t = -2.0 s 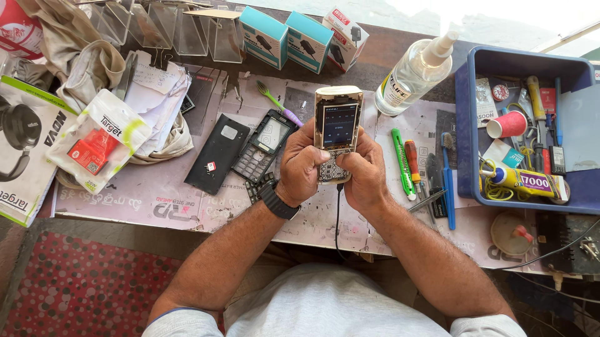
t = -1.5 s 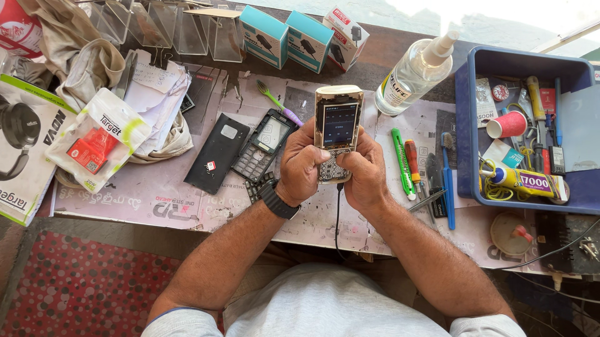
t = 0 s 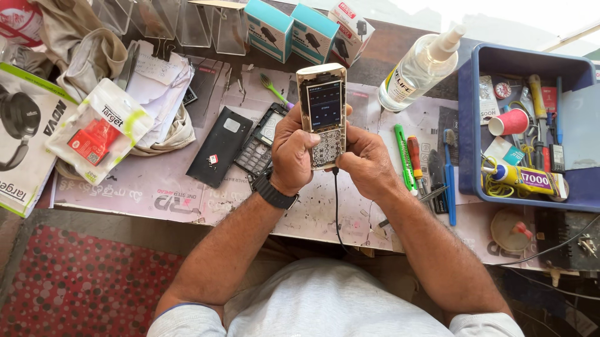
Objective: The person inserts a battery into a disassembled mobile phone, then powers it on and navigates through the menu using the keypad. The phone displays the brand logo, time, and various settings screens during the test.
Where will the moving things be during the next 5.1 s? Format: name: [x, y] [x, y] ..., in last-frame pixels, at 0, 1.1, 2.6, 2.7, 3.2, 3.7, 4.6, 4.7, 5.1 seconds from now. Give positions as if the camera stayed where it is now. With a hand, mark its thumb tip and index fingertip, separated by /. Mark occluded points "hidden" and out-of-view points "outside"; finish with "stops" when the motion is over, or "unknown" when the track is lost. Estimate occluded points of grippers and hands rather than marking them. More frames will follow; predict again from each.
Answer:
disassembled keypad mobile phone: [323, 117] [323, 116] [323, 116] [324, 116] [325, 115] [331, 121] [334, 130] stops
left hand: [310, 139]/[332, 104] [310, 138]/[331, 101] [309, 140]/[331, 102] [309, 140]/[330, 101] [309, 139]/[332, 100] [314, 147]/[338, 108] [317, 156]/[341, 124] [320, 151]/[338, 134] [317, 155]/[342, 123]

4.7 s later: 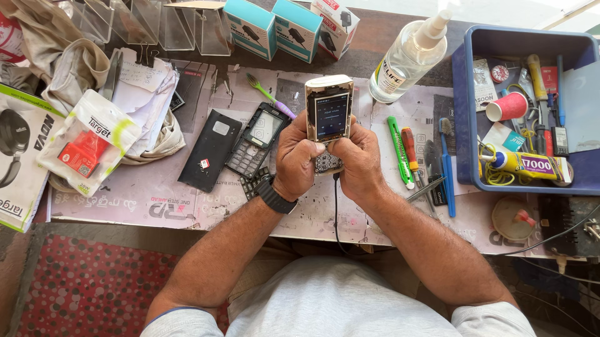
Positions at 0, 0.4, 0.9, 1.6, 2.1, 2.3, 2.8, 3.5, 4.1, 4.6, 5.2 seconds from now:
left hand: [315, 147]/[332, 128] [312, 151]/[335, 117] [313, 149]/[338, 116] [312, 149]/[337, 113] [313, 149]/[338, 112] [313, 147]/[337, 110] [314, 148]/[340, 111] [317, 147]/[341, 111] [318, 148]/[342, 114] [317, 145]/[338, 119] [316, 150]/[340, 114]

